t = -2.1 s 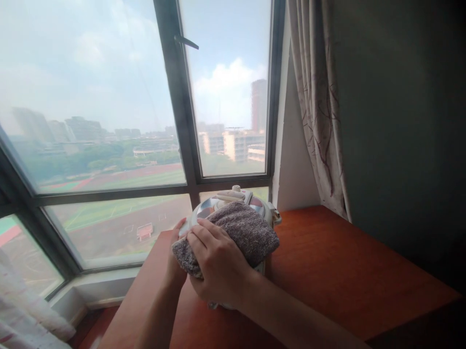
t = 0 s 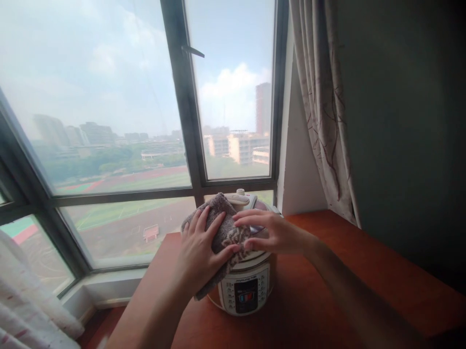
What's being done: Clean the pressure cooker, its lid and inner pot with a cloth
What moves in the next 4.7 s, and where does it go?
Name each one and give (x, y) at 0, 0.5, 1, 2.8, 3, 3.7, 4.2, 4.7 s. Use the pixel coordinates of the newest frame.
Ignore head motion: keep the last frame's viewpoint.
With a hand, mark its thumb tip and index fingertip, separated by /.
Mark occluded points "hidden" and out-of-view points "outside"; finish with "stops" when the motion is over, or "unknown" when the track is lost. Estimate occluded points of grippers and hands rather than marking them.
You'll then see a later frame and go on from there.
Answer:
gray patterned cloth: (221, 233) (215, 227) (204, 213) (181, 230) (188, 230) (217, 231) (213, 217) (233, 232)
left hand: (233, 243)/(225, 213) (215, 223)/(217, 210) (217, 201)/(219, 198) (187, 225)/(193, 225) unknown
right hand: (243, 247)/(233, 226) (269, 214)/(258, 212) (270, 216)/(257, 212) (271, 216)/(259, 215) (271, 215)/(259, 215) (271, 216)/(259, 215) (271, 215)/(259, 214) (273, 212)/(260, 210)

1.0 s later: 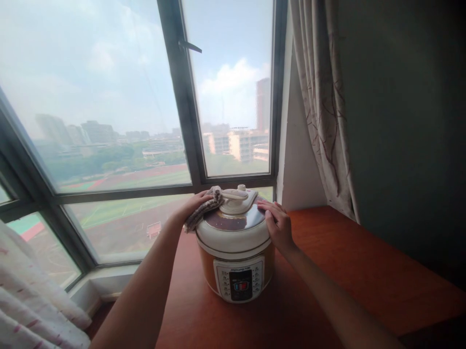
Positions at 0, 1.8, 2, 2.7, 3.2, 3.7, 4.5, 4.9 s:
gray patterned cloth: (204, 209) (181, 226) (188, 226) (216, 226) (212, 213) (231, 227) (247, 230) (209, 222)
left hand: (216, 197)/(218, 194) (187, 221)/(193, 221) unknown
right hand: (268, 211)/(256, 208) (269, 211)/(257, 210) (269, 211)/(257, 210) (269, 211)/(257, 210) (269, 210)/(257, 210) (270, 208)/(258, 206) (275, 202)/(262, 198) (276, 202)/(260, 205)

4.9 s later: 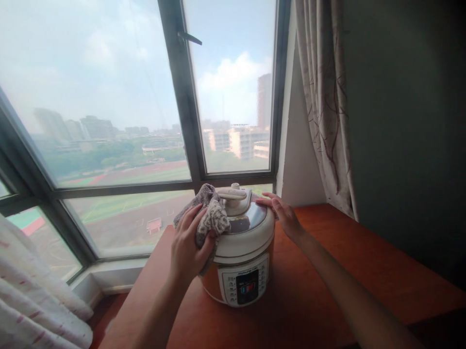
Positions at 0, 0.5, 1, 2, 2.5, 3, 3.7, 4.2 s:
gray patterned cloth: (208, 217) (206, 198) (209, 195) (253, 202) (253, 218) (268, 203) (262, 204) (268, 196)
left hand: (212, 230)/(210, 207) (216, 192)/(218, 192) (215, 189)/(215, 194) (281, 230)/(280, 217) (212, 213)/(210, 199) (204, 211)/(205, 202) stops
right hand: (274, 198)/(258, 201) (272, 199)/(261, 197) (269, 200)/(261, 198) (260, 219)/(248, 206) (251, 228)/(249, 210) (262, 193)/(256, 191) (260, 207)/(256, 192) (252, 189)/(250, 185)

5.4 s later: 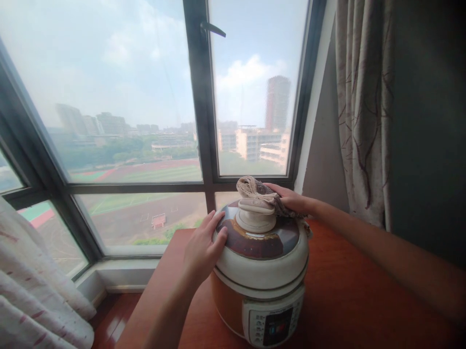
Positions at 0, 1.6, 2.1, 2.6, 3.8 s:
gray patterned cloth: (262, 196) (301, 212) (290, 216) (256, 191) (223, 224)
left hand: (225, 227)/(225, 213) (223, 224)/(225, 213) (224, 226)/(224, 213) (224, 227)/(224, 213) (180, 229)/(181, 224)
right hand: (264, 201)/(256, 188) (293, 205)/(285, 208) (290, 213)/(283, 201) (246, 194)/(248, 195) (187, 270)/(186, 261)

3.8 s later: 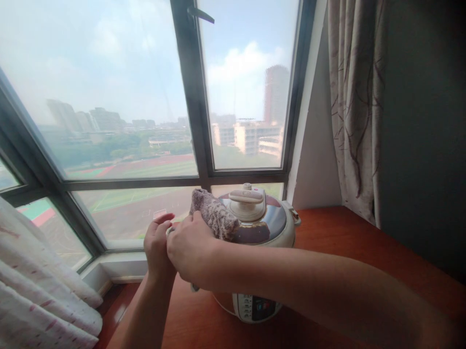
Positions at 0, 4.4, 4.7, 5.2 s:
gray patterned cloth: (214, 215) hidden (273, 269) (255, 317)
left hand: (173, 221)/(174, 217) (211, 229)/(211, 210) (213, 228)/(213, 212) (196, 255)/(198, 236)

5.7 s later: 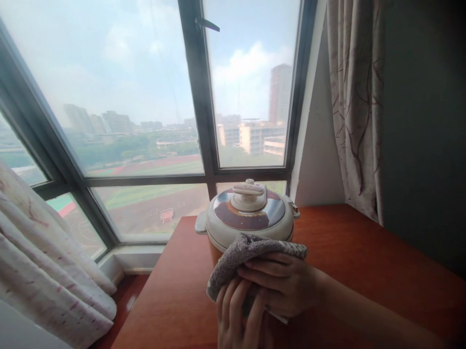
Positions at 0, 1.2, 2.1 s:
gray patterned cloth: (251, 260) (272, 278) (250, 251)
left hand: (258, 307)/(263, 286) (280, 308)/(294, 297) (279, 285)/(282, 262)
right hand: (265, 301)/(246, 289) (285, 214)/(270, 207) (285, 213)/(270, 205)

